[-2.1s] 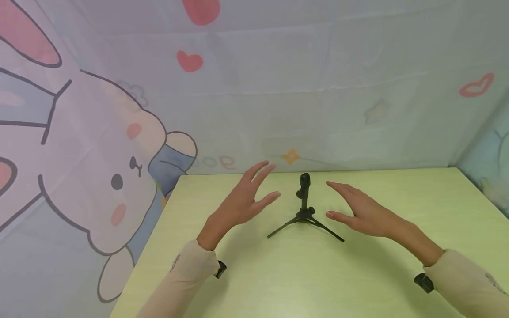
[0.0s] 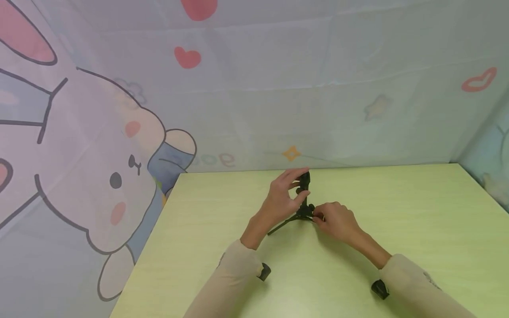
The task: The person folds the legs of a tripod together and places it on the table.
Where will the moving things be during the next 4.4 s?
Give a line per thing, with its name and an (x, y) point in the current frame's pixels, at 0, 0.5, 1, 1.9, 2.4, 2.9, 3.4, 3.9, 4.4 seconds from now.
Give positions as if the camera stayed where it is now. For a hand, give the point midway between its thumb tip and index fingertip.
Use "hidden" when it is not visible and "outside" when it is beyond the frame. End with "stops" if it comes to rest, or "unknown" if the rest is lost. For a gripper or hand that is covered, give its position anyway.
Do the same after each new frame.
right hand: (309, 217) (309, 216) (310, 212) (308, 202) stops

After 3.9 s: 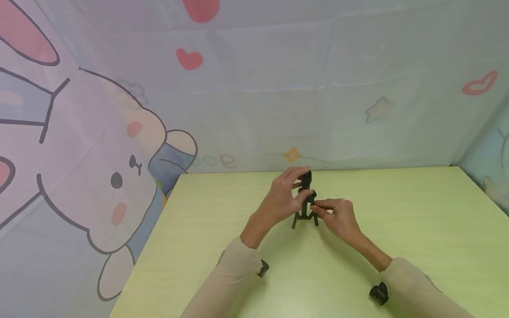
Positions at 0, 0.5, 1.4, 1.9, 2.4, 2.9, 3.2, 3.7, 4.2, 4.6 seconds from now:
right hand: (306, 203) (306, 205) (305, 209) (308, 217) (308, 219) (307, 218) (307, 218) (306, 217) (307, 215) (312, 208)

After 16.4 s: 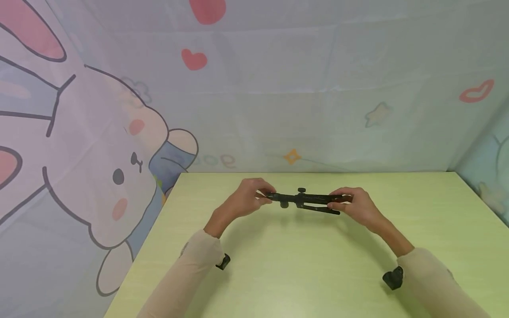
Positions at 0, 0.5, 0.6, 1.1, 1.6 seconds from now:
black mini tripod: (304, 199) (303, 206) (302, 207) (301, 210) (299, 210)
left hand: (270, 197) (270, 205) stops

